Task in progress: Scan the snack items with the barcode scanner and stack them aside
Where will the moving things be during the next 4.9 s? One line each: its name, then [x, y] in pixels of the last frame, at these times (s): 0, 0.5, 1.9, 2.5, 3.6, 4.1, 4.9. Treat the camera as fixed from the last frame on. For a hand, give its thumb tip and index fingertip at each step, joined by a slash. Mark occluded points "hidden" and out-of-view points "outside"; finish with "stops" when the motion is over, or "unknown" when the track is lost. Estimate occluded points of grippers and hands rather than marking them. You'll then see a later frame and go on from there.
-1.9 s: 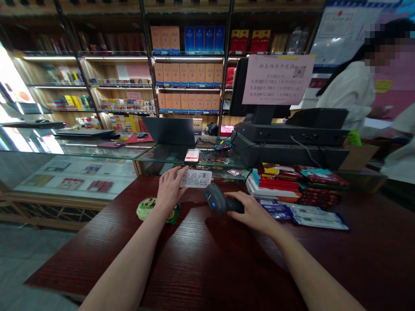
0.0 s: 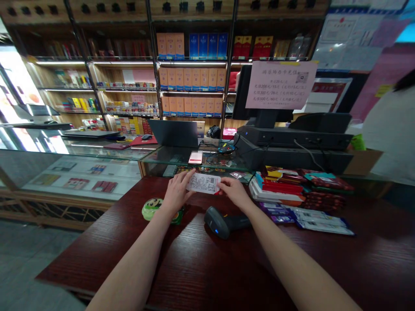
pink and blue candy pack with yellow duck: [203, 183] [193, 183] [161, 207] [160, 208] [162, 209] [164, 205] [164, 205]
left hand: [193, 191]/[194, 170] [179, 179]/[181, 175] [139, 185]/[140, 194] [139, 186]/[139, 197] [153, 184]/[153, 186] [173, 184]/[172, 185] [210, 184]/[210, 186]
right hand: [217, 184]/[214, 185] [209, 182]/[206, 185] [180, 213]/[171, 209] [181, 215]/[172, 209] [183, 206]/[174, 203] [207, 194]/[198, 189] [250, 192]/[241, 186]

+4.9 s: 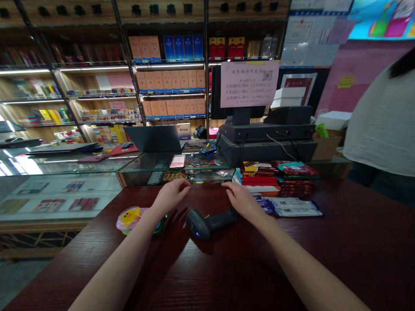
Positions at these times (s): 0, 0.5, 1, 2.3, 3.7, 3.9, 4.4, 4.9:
red and yellow snack packet: [257, 167] [257, 167] [257, 167] [249, 165] [210, 186] [209, 188] [206, 194] [204, 194]
left hand: [189, 188]/[190, 189] [213, 184]/[214, 182] [233, 172]/[231, 167] [238, 162]/[241, 162] [198, 194]/[199, 180] [198, 195]/[197, 178] [194, 202]/[198, 182] [192, 200]/[198, 182]
right hand: [229, 190]/[220, 185] [254, 182]/[244, 180] [278, 174]/[280, 172] [260, 178]/[264, 167] [226, 183]/[224, 182] [224, 183]/[222, 183] [219, 186]/[216, 187] [218, 186]/[216, 185]

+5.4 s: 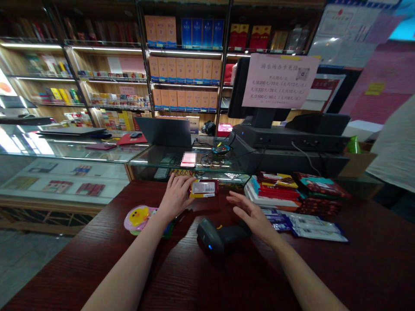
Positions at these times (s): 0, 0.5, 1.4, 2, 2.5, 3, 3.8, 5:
black barcode scanner: [220, 236] [218, 237] [223, 211] [221, 239] [220, 243] stops
red and yellow snack packet: [204, 188] [192, 182] [195, 182] [196, 182] [198, 183] [209, 192] [206, 184] [171, 190]
left hand: [192, 196]/[196, 179] [181, 190]/[184, 175] [184, 189]/[185, 174] [182, 190]/[186, 174] [185, 190]/[190, 175] [194, 196]/[202, 179] [191, 190]/[192, 170] [161, 183]/[158, 188]
right hand: [234, 207]/[229, 193] [232, 243]/[215, 226] [227, 222]/[224, 209] [234, 246]/[221, 232] [233, 212]/[226, 200] [225, 193]/[222, 187] [221, 190]/[219, 182] [179, 201]/[176, 191]

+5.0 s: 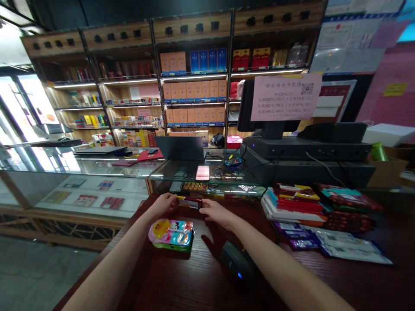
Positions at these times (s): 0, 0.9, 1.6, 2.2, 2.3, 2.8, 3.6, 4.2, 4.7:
red and yellow snack packet: [189, 203] [172, 212] [172, 215] [173, 216] [174, 216] [177, 215] [207, 218] [209, 220] [217, 220]
left hand: [179, 196]/[176, 201] [166, 204]/[163, 210] [164, 212]/[157, 221] [166, 211]/[159, 223] [166, 212]/[158, 223] [169, 204]/[167, 213] [200, 204]/[197, 210] unknown
right hand: [198, 213]/[194, 204] [183, 220]/[178, 220] [183, 223]/[181, 227] [184, 228]/[186, 233] [184, 228]/[186, 233] [200, 218]/[194, 213] [218, 213]/[214, 207] [220, 216]/[216, 210] [227, 214]/[221, 209]

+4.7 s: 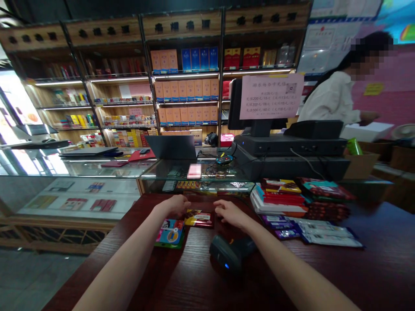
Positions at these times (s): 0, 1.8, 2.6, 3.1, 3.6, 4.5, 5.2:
red and yellow snack packet: [281, 186] [278, 185] [274, 186] [267, 188] [249, 191] [217, 199] [215, 204]
right hand: [216, 210]/[212, 206] [293, 187]/[292, 178] [291, 187]/[290, 181] [282, 195]/[280, 183] [264, 198]/[262, 184] [229, 203]/[227, 199] [229, 202]/[226, 201]

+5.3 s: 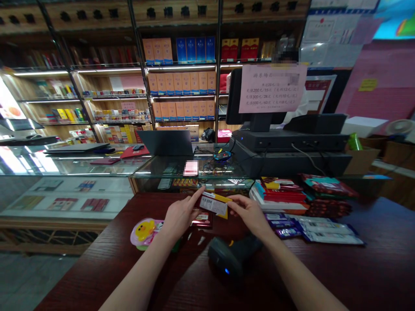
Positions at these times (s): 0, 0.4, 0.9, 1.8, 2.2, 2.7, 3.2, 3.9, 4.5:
black barcode scanner: [232, 255] [232, 255] [232, 255] [232, 257] [225, 231] [219, 229] [222, 237] [229, 256] [228, 255]
red and yellow snack packet: [213, 204] [212, 206] [210, 206] [188, 191] [191, 192] [198, 197] [196, 197] [195, 196] [205, 201]
left hand: [199, 212]/[202, 187] [196, 211]/[201, 190] [194, 212]/[202, 193] [175, 199]/[179, 181] [177, 201]/[181, 184] [184, 203]/[190, 187] [183, 203]/[188, 186] [181, 202]/[187, 186] [190, 207]/[196, 190]
right hand: [228, 202]/[225, 200] [227, 204]/[224, 200] [227, 203]/[223, 197] [249, 265]/[227, 240] [236, 241]/[225, 221] [228, 240]/[220, 224] [232, 249]/[220, 225] [247, 267]/[228, 245] [225, 208]/[221, 200]

